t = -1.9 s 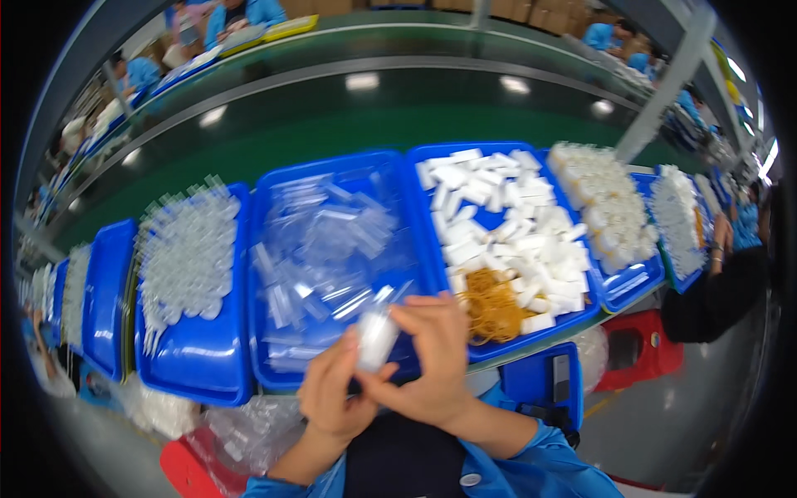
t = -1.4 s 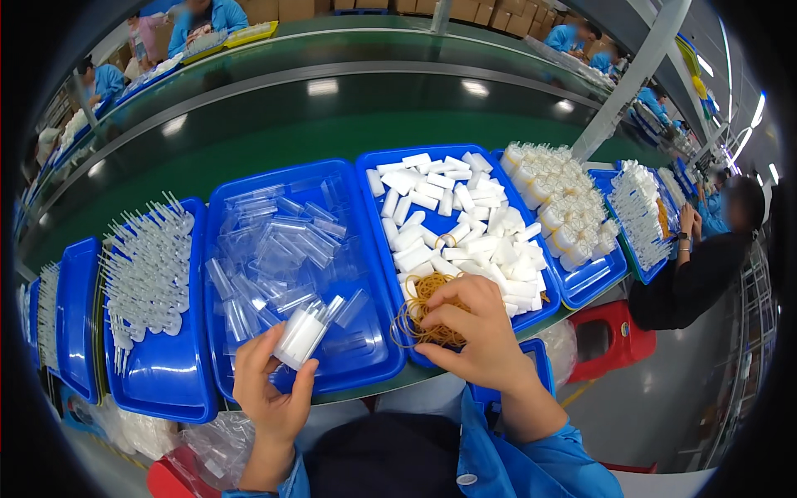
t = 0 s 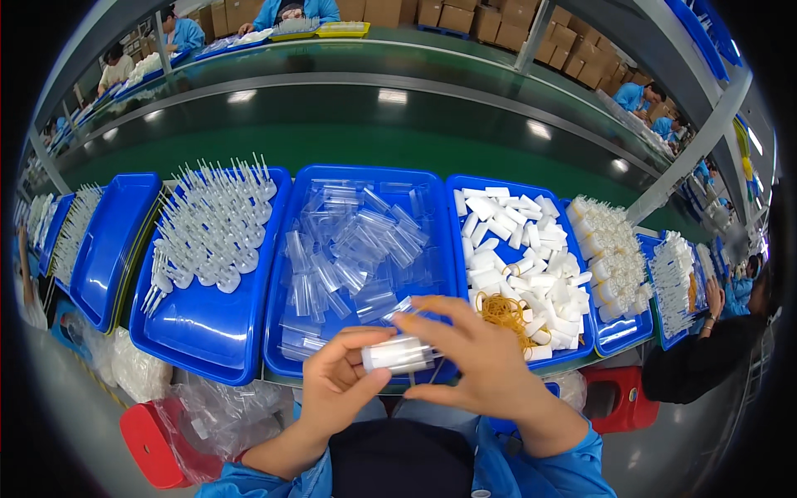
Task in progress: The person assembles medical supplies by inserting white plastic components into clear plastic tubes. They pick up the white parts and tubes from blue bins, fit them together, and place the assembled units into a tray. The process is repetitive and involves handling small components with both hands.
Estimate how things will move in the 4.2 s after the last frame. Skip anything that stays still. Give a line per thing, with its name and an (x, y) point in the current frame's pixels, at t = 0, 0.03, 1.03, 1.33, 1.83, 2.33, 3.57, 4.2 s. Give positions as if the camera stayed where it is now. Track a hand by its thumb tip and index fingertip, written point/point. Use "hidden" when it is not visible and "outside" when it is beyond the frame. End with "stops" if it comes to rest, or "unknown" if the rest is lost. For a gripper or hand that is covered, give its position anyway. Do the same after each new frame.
white plastic assembly with clear tubes: (398, 355) (400, 358) (405, 363) (435, 386) (647, 323) hidden hidden hidden
yellow rubber band: (423, 361) (405, 372) (406, 366) (419, 384) hidden hidden hidden hidden
white pronged plastic base: hidden hidden hidden hidden hidden (186, 285) (264, 314) (392, 372)
white plastic sleeve: hidden hidden hidden hidden hidden hidden (504, 283) (455, 353)
left hand: (386, 372)/(383, 335) (385, 373)/(382, 335) (395, 384)/(391, 367) (388, 370)/(423, 350) (288, 355)/(283, 333) (222, 310)/(198, 288) (264, 341)/(245, 306) (383, 395)/(372, 354)
right hand: (414, 380)/(402, 315) (411, 382)/(399, 318) (421, 399)/(437, 332) (393, 410)/(413, 332) (625, 311)/(637, 310) (634, 327)/(656, 316) (514, 286)/(509, 270) (472, 361)/(471, 348)

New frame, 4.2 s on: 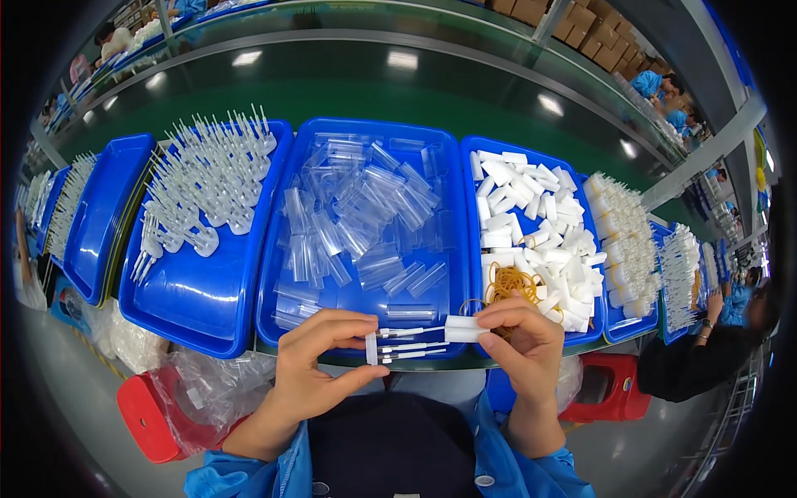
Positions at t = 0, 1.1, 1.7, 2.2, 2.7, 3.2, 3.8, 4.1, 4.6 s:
white pronged plastic base: (396, 347) (413, 356) (380, 326) (396, 333) (396, 338) (398, 342) (415, 347) (415, 335) (407, 334)
white plastic sleeve: (464, 329) (425, 357) (386, 333) (408, 343) (408, 348) (411, 356) (419, 358) (422, 345) (420, 343)
white plastic sleeve: hidden hidden (565, 254) (549, 268) (460, 327) (451, 333) (424, 347) (423, 333) (419, 331)
left hand: (385, 371)/(375, 326) (411, 382)/(402, 337) (368, 353)/(356, 316) (385, 357)/(376, 311) (387, 362)/(378, 317) (389, 368)/(385, 320) (398, 365)/(397, 327) (398, 359)/(397, 317) (394, 354)/(393, 317)
right hand: (482, 339)/(483, 325) (444, 358)/(439, 342) (570, 267)/(571, 252) (548, 279)/(560, 272) (467, 338)/(470, 326) (461, 346)/(464, 340) (443, 355)/(448, 341) (600, 248)/(601, 229) (570, 247)/(576, 234)

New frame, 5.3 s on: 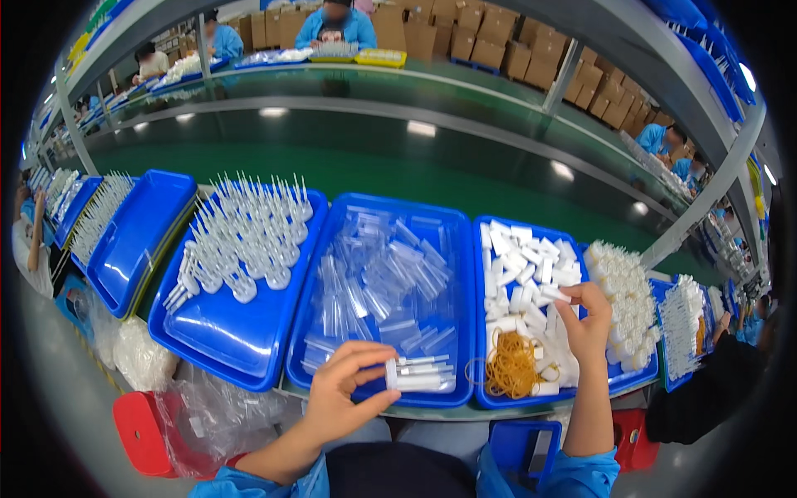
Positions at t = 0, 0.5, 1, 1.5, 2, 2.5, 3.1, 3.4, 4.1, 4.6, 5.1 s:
white pronged plastic base: (413, 373) (414, 379) (412, 381) (413, 384) (420, 389) (423, 393) (412, 377) (410, 372) (417, 378) (424, 386) (417, 385)
white plastic sleeve: (557, 295) (476, 365) (465, 376) (456, 380) (451, 386) (433, 393) (416, 380) (414, 381) (424, 390) hidden hidden
white plastic sleeve: hidden hidden hidden hidden hidden hidden (585, 334) (580, 327) (470, 377) (444, 386) (425, 391)
left hand: (398, 394)/(395, 356) (398, 400)/(394, 361) (396, 401)/(392, 365) (396, 402)/(396, 367) (404, 408)/(405, 370) (409, 409)/(409, 370) (391, 388)/(387, 358) (396, 389)/(390, 349) (402, 399)/(397, 359) (412, 407)/(410, 364) (408, 406)/(400, 367)
right hand: (557, 309)/(564, 301) (484, 376)/(486, 369) (478, 386)/(478, 372) (473, 385)/(468, 379) (466, 396)/(464, 386) (442, 405)/(442, 395) (593, 344)/(595, 326) (585, 331)/(589, 323) (482, 385)/(487, 371) (457, 395)/(462, 381) (446, 392)/(440, 380)

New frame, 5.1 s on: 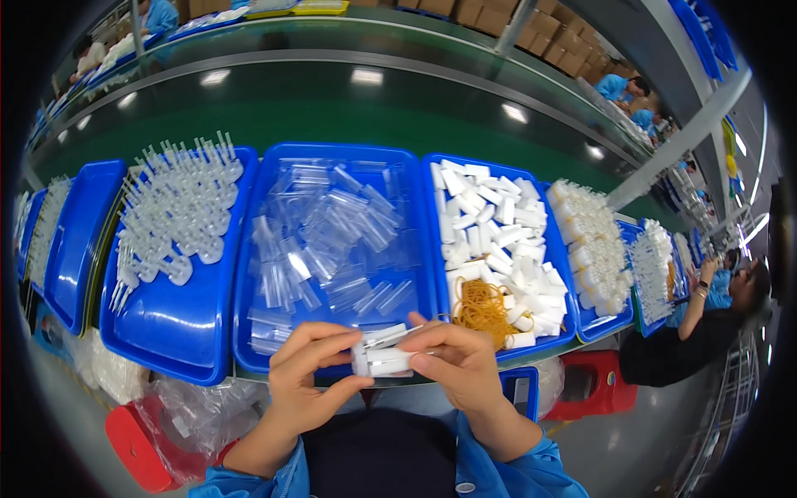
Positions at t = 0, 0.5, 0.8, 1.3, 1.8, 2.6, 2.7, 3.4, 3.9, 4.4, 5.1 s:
white pronged plastic base: (380, 354) (381, 344) (376, 343) (376, 338) (374, 345) (381, 350) (379, 349) (337, 337) (360, 350) (365, 348) (365, 345)
white plastic sleeve: hidden hidden (538, 275) (535, 281) (427, 343) (387, 351) (383, 351) hidden hidden hidden hidden
clear plastic tube: hidden hidden hidden hidden hidden hidden hidden (432, 314) (451, 331) (427, 351) (412, 348)
left hand: (373, 378)/(358, 335) (368, 370)/(357, 330) (360, 366)/(351, 330) (362, 365)/(350, 325) (360, 370)/(349, 328) (375, 375)/(364, 332) (371, 375)/(362, 332) (332, 369)/(316, 324) (355, 379)/(346, 339) (358, 377)/(355, 343) (364, 374)/(371, 356)
right hand: (413, 359)/(404, 346) (528, 281)/(539, 267) (530, 278)/(542, 272) (527, 291)/(539, 284) (441, 348)/(445, 339) (396, 358)/(404, 350) (400, 357)/(408, 345) (435, 327)/(433, 301) (471, 338)/(468, 318) (447, 354)/(441, 329) (442, 351)/(436, 330)

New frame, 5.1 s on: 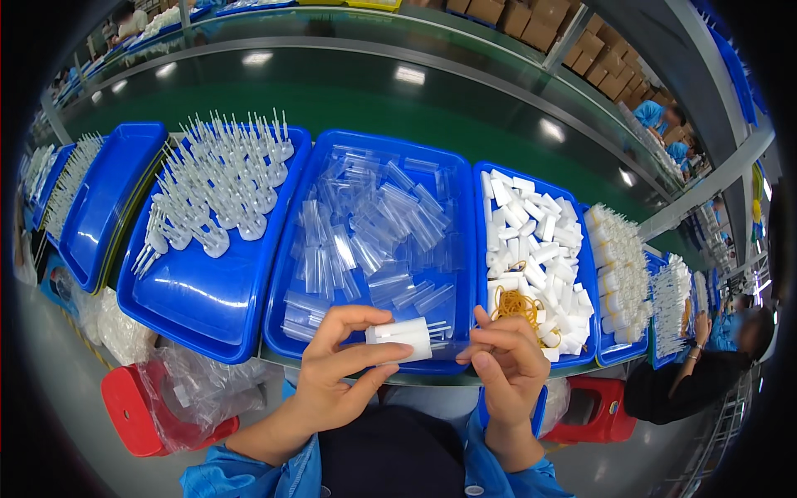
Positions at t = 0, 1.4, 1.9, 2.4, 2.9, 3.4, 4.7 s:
white pronged plastic base: (401, 341) (376, 303) (378, 318) (396, 333) (399, 335) hidden (415, 325)
clear plastic tube: (448, 349) (400, 283) (404, 290) hidden hidden hidden hidden
clear plastic tube: hidden hidden (460, 305) (489, 322) (470, 330) (460, 339) (444, 309)
left hand: (395, 370)/(406, 352) (383, 335)/(357, 295) (365, 341)/(361, 299) (384, 358)/(385, 319) (388, 360)/(389, 321) unknown
right hand: (477, 355)/(473, 333) (424, 332)/(443, 293) (456, 314)/(466, 298) (473, 337)/(493, 307) (476, 333)/(483, 307) (468, 341)/(475, 318) (385, 349)/(461, 287)

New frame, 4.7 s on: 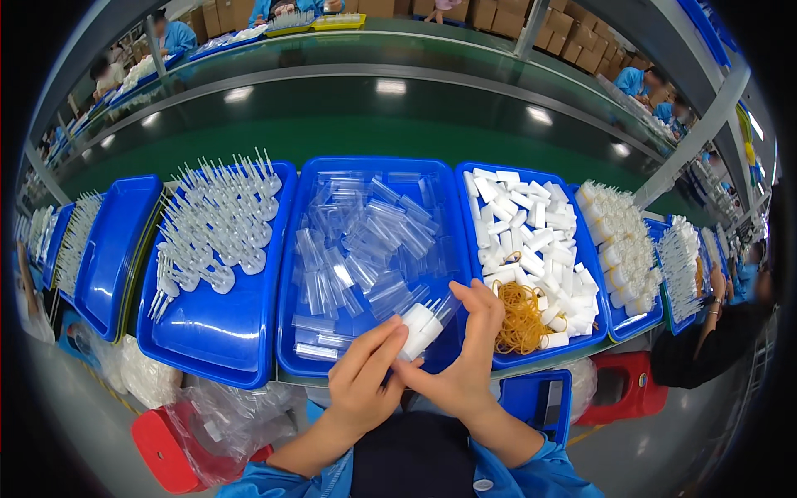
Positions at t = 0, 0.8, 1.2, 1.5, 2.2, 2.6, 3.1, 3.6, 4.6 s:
white pronged plastic base: (416, 331) (331, 308) (366, 327) (382, 338) (390, 342) (391, 342) (394, 342) (409, 331) (357, 322)
clear plastic tube: hidden (392, 299) (455, 300) (475, 318) (458, 322) (445, 333) (445, 333) (434, 312) hidden
left hand: (416, 359)/(404, 326) (337, 336)/(314, 301) (362, 350)/(348, 314) (376, 364)/(368, 328) (382, 367)/(378, 331) (386, 364)/(382, 329) (392, 367)/(399, 342) (414, 356)/(396, 332) (359, 349)/(335, 305)
right hand: (392, 357)/(454, 288) (420, 316)/(410, 284) (448, 314)/(456, 292) (465, 326)/(476, 306) (466, 321)/(478, 304) (454, 330)/(465, 313) (450, 334)/(463, 318) (393, 357)/(443, 291) (448, 307)/(447, 279)

